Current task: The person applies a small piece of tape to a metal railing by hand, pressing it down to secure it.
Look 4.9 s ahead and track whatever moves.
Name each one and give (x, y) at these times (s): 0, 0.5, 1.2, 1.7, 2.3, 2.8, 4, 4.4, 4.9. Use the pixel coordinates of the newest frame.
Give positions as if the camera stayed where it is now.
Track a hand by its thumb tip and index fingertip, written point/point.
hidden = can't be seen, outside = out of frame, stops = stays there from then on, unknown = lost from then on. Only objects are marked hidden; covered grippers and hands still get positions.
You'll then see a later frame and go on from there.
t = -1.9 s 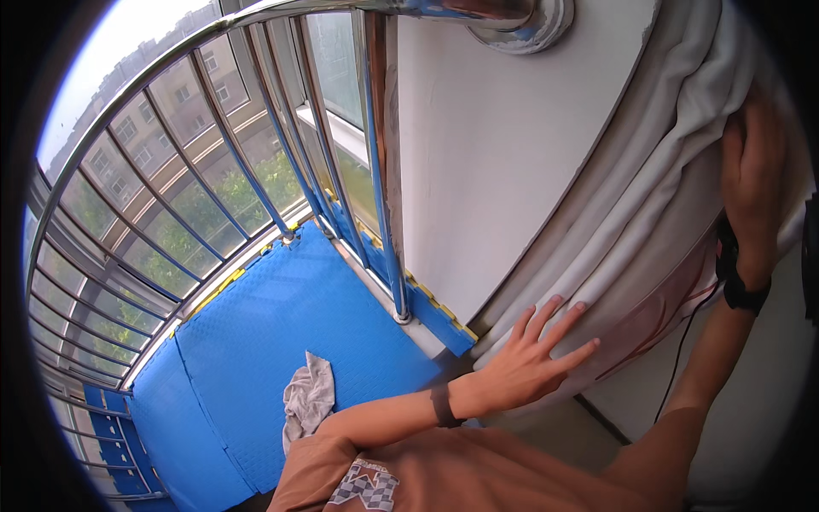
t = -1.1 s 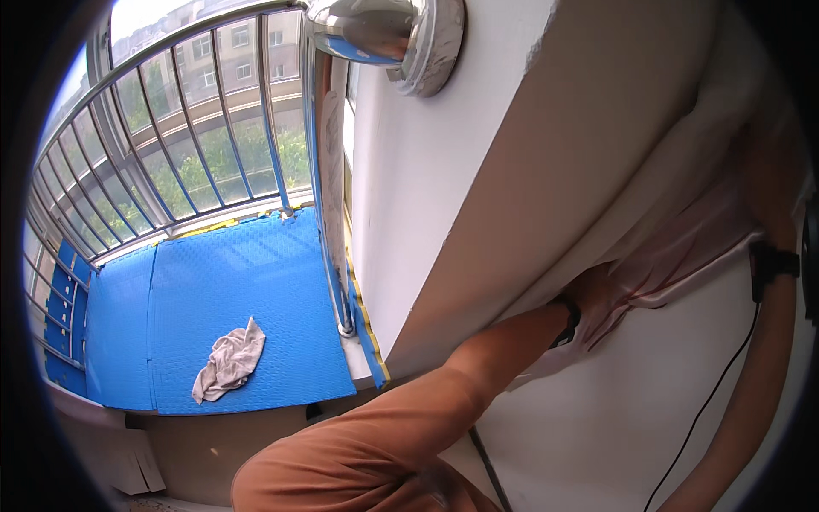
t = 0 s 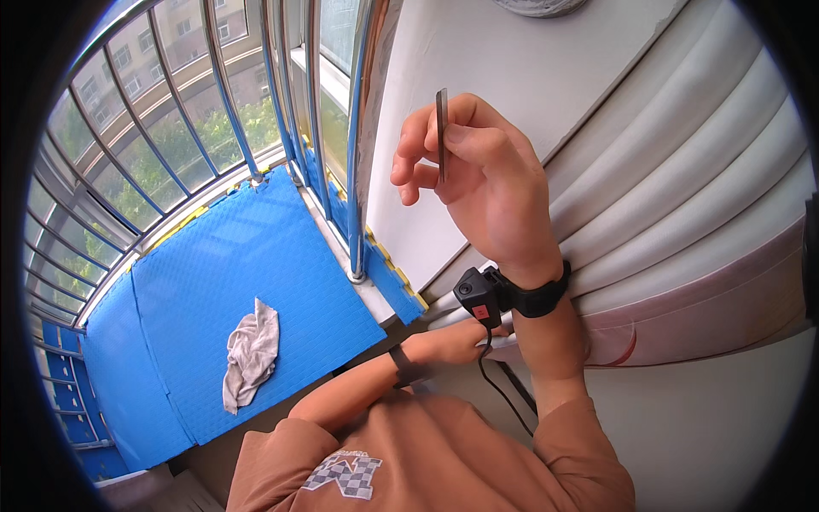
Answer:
thin metal blade: (442, 134) (311, 161) (376, 143) (376, 134) (373, 135) (372, 127) (371, 131) (371, 135) (370, 116)
white and pink curtain: (685, 243) (616, 269) stops
left hand: (490, 347)/(510, 335) (417, 331)/(417, 325) (294, 217)/(303, 207) (334, 183)/(335, 167) (351, 140)/(352, 138) (350, 128)/(353, 131) (349, 134)/(352, 136) (349, 132)/(352, 135) (348, 121)/(352, 127)
right hand: (458, 123)/(435, 142) (319, 159)/(309, 160) (380, 144)/(373, 146) (374, 135)/(377, 135) (382, 136)/(373, 141) (391, 128)/(383, 141) (393, 126)/(381, 145) (391, 129)/(380, 149) (392, 118)/(382, 140)

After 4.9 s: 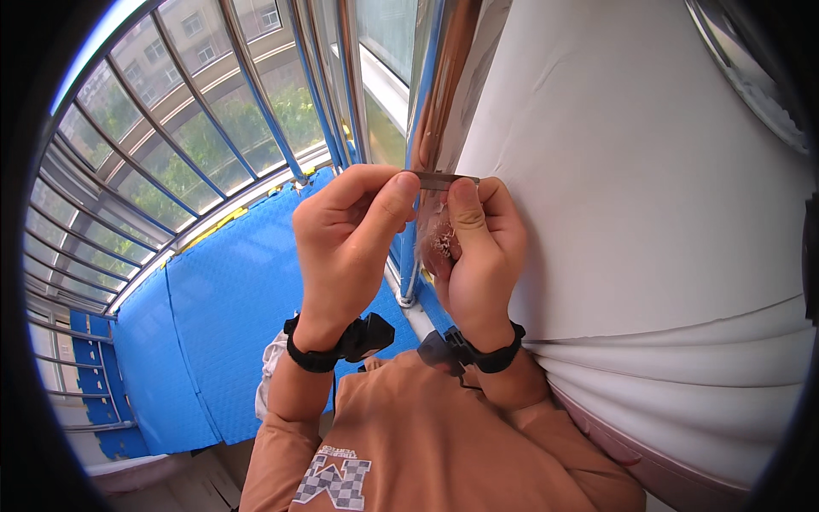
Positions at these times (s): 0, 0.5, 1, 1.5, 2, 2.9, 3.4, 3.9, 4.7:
thin metal blade: (438, 180) (440, 181) (449, 160) (456, 120) (488, 107) (447, 107) (445, 124) (459, 76) (469, 56)
left hand: (406, 192)/(411, 193) (412, 168)/(418, 170) (427, 157)/(434, 159) (432, 109)/(436, 137) (453, 107)/(454, 123) (418, 101)/(425, 117) (422, 118)/(426, 134) (425, 73)/(432, 102) (446, 46)/(448, 68)
right hand: (469, 189)/(452, 213) (474, 157)/(453, 180) (491, 150)/(467, 171) (502, 107)/(480, 141) (516, 101)/(488, 133) (490, 98)/(464, 136) (490, 109)/(461, 142) (495, 77)/(467, 111) (508, 53)/(474, 88)

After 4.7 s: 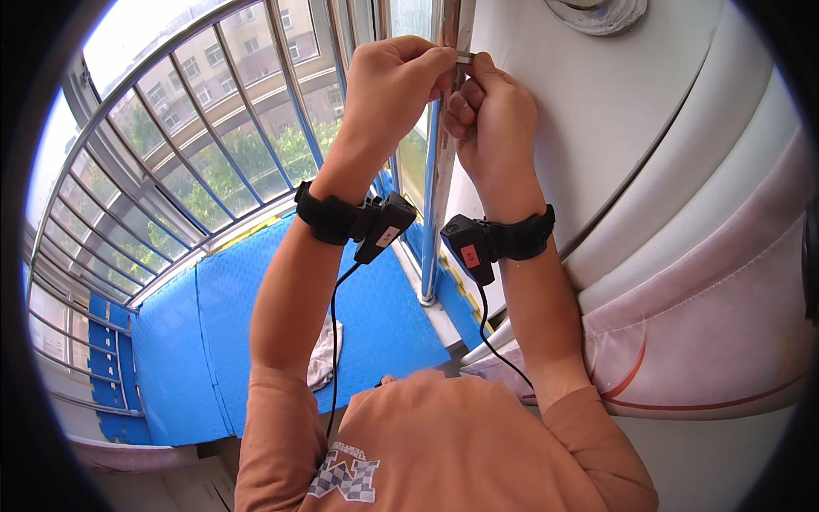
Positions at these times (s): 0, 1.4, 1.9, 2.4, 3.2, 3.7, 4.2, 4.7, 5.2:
thin metal blade: (463, 58) (459, 127) (453, 122) (457, 130) (458, 132) (456, 127) (456, 134) (456, 144) (455, 129)
left hand: (451, 51)/(453, 66) (403, 270)/(408, 267) (442, 130)/(434, 119) (449, 132)/(444, 123) (442, 134)/(438, 125) (442, 130)/(434, 119) (443, 137)/(439, 128) (445, 144)/(443, 134) (443, 133)/(442, 122)
right hand: (485, 55)/(467, 73) (478, 141)/(475, 133) (483, 147)/(470, 126) (485, 149)/(472, 132) (477, 150)/(472, 136) (479, 149)/(467, 137) stops

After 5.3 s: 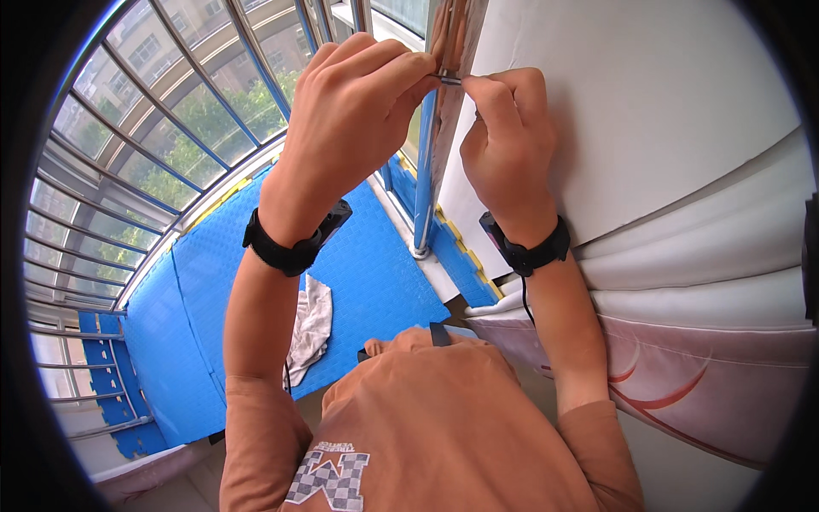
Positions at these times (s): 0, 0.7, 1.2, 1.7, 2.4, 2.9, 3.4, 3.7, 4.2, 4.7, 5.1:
thin metal blade: (449, 79) (453, 72) (449, 85) (448, 88) (444, 93) (447, 96) (456, 79) (451, 83) (455, 102) (446, 101) (427, 163)
left hand: (435, 77)/(432, 62) (434, 80)/(433, 65) (429, 85)/(432, 70) (430, 92)/(434, 75) (425, 103)/(421, 91) (429, 102)/(428, 88) (432, 94)/(436, 78) (429, 100)/(434, 83) (426, 115)/(427, 104) (416, 118)/(416, 110) (397, 184)/(391, 177)
right hand: (491, 100)/(466, 84) (481, 98)/(472, 87) (488, 99)/(468, 84) (487, 108)/(465, 89) (474, 106)/(462, 90) (478, 110)/(471, 100) (488, 102)/(479, 96) (481, 100)/(476, 95) (514, 148)/(507, 120) (549, 248)/(535, 169) (567, 269)/(526, 173)

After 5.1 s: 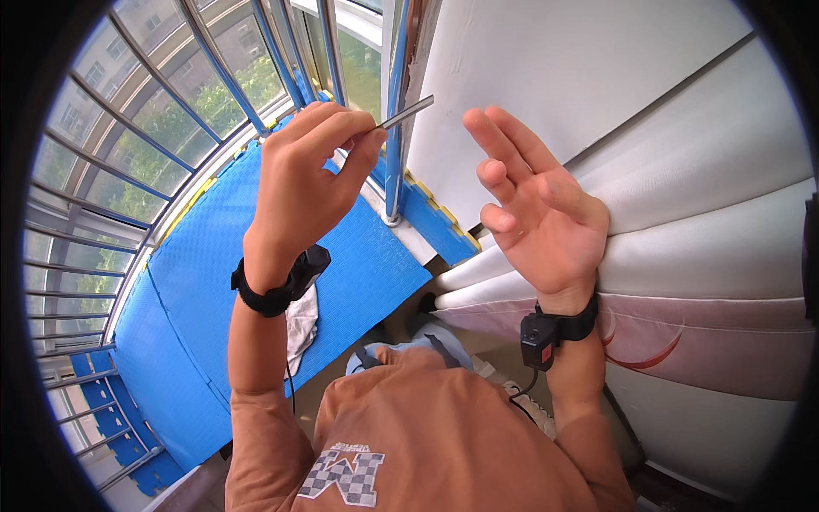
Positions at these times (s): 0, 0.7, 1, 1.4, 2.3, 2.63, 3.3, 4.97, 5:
thin metal blade: (404, 114) (496, 134) (468, 114) (446, 162) (418, 44) (437, 53) (447, 48) (447, 44) (438, 59)
left hand: (379, 136)/(373, 130) (464, 183)/(462, 173) (448, 167)/(442, 158) (426, 180)/(424, 168) (392, 205)/(384, 184) (341, 229)/(338, 216) (332, 360)/(295, 334) stops
right hand: (545, 184)/(495, 111) (614, 239)/(504, 143) (596, 215)/(509, 129) (483, 158)/(464, 139) (441, 47)/(429, 39) (480, 68)/(441, 54) (491, 62)/(443, 51) (483, 51)/(438, 45) (480, 56)/(436, 52)

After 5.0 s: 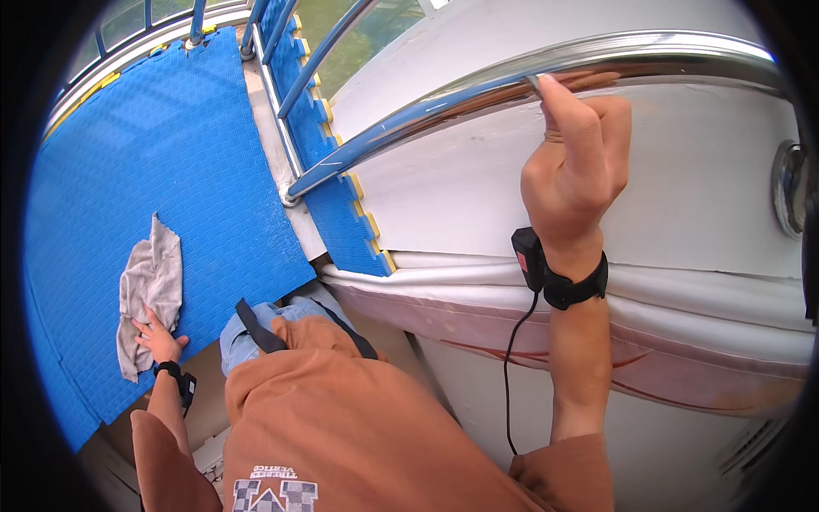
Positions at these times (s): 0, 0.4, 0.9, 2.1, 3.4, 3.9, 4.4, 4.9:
thin metal blade: (535, 84) (560, 85) (580, 85) (560, 81) (530, 91) (532, 87) (511, 94) (526, 88)
right hand: (570, 114)/(557, 84) (571, 102)/(571, 84) (583, 120)/(568, 79) (577, 117)/(572, 87) (547, 101)/(542, 94) (538, 115)/(531, 93) (529, 124)/(523, 105) (525, 119)/(520, 98)

